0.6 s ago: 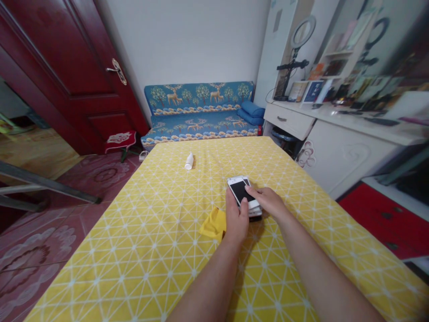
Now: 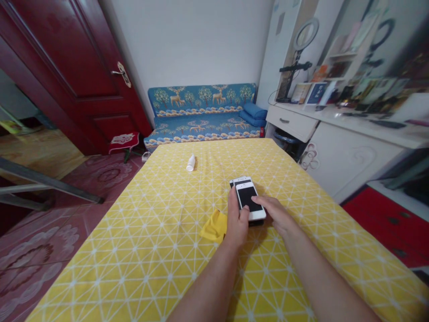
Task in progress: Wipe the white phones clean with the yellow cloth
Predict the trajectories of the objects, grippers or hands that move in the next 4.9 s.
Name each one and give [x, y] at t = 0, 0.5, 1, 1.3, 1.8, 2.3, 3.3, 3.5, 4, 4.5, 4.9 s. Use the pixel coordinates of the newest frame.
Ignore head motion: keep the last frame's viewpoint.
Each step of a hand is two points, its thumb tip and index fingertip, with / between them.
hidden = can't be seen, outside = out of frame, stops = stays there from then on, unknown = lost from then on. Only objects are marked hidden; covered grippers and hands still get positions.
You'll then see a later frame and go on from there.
small white phone: [250, 200] [249, 206] [260, 215] [258, 210] [252, 207] [185, 217] [135, 216] [131, 218] stops
stack of phones: [247, 201] [241, 188] [256, 201] [253, 197] [243, 192] [180, 201] [138, 224] stops
white spray bottle: [191, 163] [191, 163] [191, 163] [191, 163] [191, 163] [191, 163] [191, 163] [191, 163] [191, 163] [199, 169] [207, 175]
left hand: [246, 206]/[235, 187] [251, 200]/[230, 180] [268, 224]/[245, 189] [266, 217]/[246, 190] [261, 211]/[238, 188] [190, 201]/[183, 193] [148, 211]/[138, 207] [152, 218]/[130, 194] [199, 183]/[193, 172] unknown
right hand: [251, 197]/[249, 200] [253, 205]/[249, 186] [252, 223]/[246, 204] [250, 219]/[246, 200] [253, 215]/[248, 191] [248, 206]/[242, 190] [240, 211]/[234, 200] [239, 210]/[234, 200] [239, 210]/[234, 200] [238, 207]/[233, 200] [238, 204]/[235, 199]

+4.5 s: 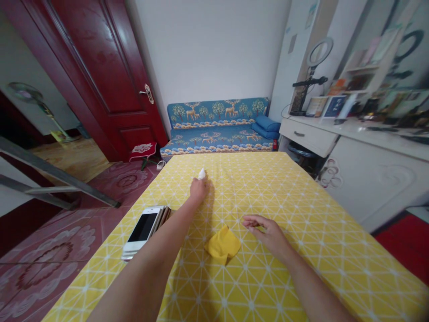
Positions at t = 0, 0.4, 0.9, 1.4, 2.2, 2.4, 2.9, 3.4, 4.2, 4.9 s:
yellow cloth: [223, 244] [223, 244] [223, 244] [230, 244] [221, 231] [219, 229] [217, 228] [221, 235] [213, 247] [220, 230]
white spray bottle: [209, 183] [216, 189] [254, 222] [251, 233] [252, 229] [251, 228] [245, 229] [224, 196] [178, 195] [180, 197]
right hand: [248, 226]/[243, 218] [248, 223]/[244, 217] [254, 218]/[251, 210] [248, 228]/[242, 216] [242, 228]/[248, 210] [244, 231]/[248, 202] [245, 232]/[238, 210] [222, 188]/[223, 183] [178, 195]/[184, 188] [226, 226]/[228, 228]

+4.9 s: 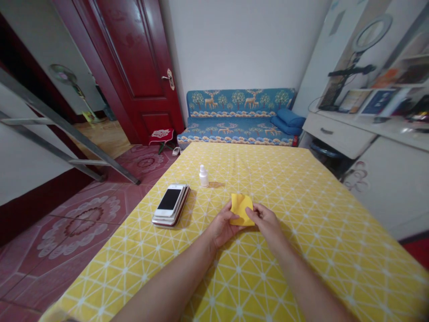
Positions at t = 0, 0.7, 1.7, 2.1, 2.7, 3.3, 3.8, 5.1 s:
small white phone: [169, 199] [169, 199] [169, 199] [169, 199] [169, 199] [169, 199] [174, 194] [234, 210]
yellow cloth: [242, 209] [248, 211] [250, 214] [252, 214] [248, 209] [258, 205] [256, 205] [261, 203]
left hand: [239, 218]/[244, 200] [242, 206]/[244, 211] [246, 211]/[245, 209] [251, 218]/[248, 210] [245, 211]/[244, 208] [224, 200]/[228, 200] [184, 194]/[173, 184] [218, 198]/[231, 198]
right hand: [246, 208]/[246, 211] [255, 208]/[254, 211] [252, 209]/[250, 210] [251, 211]/[249, 208] [250, 212]/[247, 206] [260, 205]/[258, 207] [258, 205]/[256, 208] [262, 202]/[261, 203]

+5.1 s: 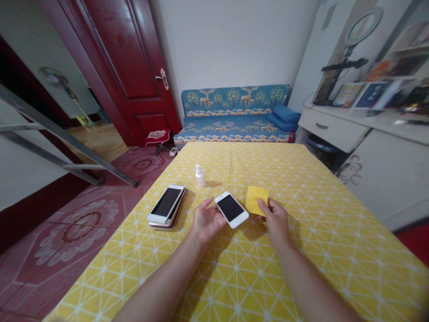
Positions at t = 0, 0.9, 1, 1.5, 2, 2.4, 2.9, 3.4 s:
small white phone: [231, 208] [239, 210] [239, 211] [246, 216] [243, 218] [242, 219] [242, 219] [236, 208]
yellow cloth: [257, 200] [261, 202] [258, 203] [258, 203] [258, 211] [259, 198] [256, 196] [233, 215]
left hand: [215, 197]/[228, 197] [235, 209]/[240, 197] [238, 211]/[239, 195] [247, 223]/[248, 200] [245, 221]/[247, 200] [244, 220]/[248, 205] [243, 216]/[246, 204] [235, 209]/[241, 208]
right hand: [258, 200]/[257, 201] [260, 201]/[258, 204] [258, 201]/[256, 206] [256, 202]/[254, 198] [259, 207]/[254, 202] [262, 201]/[260, 200] [260, 205]/[257, 199] [246, 223]/[235, 216]

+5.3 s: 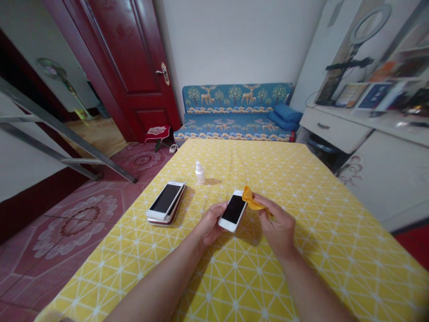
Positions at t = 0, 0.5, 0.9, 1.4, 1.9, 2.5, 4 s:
small white phone: [233, 210] [237, 221] [242, 213] [229, 199] [225, 196] [230, 200] [231, 213]
yellow cloth: [251, 199] [257, 198] [259, 194] [251, 198] [237, 204] [261, 202] [223, 211]
left hand: [230, 204]/[237, 205] [237, 212]/[246, 217] [236, 213]/[241, 210] [227, 203]/[226, 202] [226, 201]/[220, 204] [229, 202]/[230, 193] [231, 206]/[243, 203]
right hand: [262, 209]/[254, 198] [259, 205]/[257, 201] [259, 202]/[258, 198] [253, 207]/[250, 200] [242, 215]/[239, 215] [262, 201]/[261, 205] [239, 222]/[220, 216]

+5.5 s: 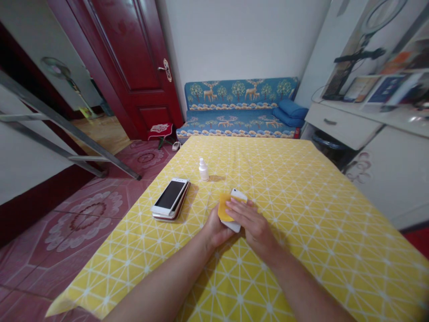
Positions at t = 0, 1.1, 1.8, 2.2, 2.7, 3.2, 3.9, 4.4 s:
small white phone: hidden [238, 217] [229, 203] [236, 206] [264, 193] [261, 196] [251, 199] [243, 206]
yellow cloth: [226, 207] [255, 199] [249, 201] [249, 196] [242, 197] [234, 194] [255, 199] [239, 189]
right hand: [243, 218]/[225, 210] [261, 200]/[262, 191] [251, 203]/[253, 196] [243, 210]/[240, 206] [266, 196]/[266, 198] [265, 197]/[264, 199] [253, 204]/[254, 197] [247, 208]/[244, 200]

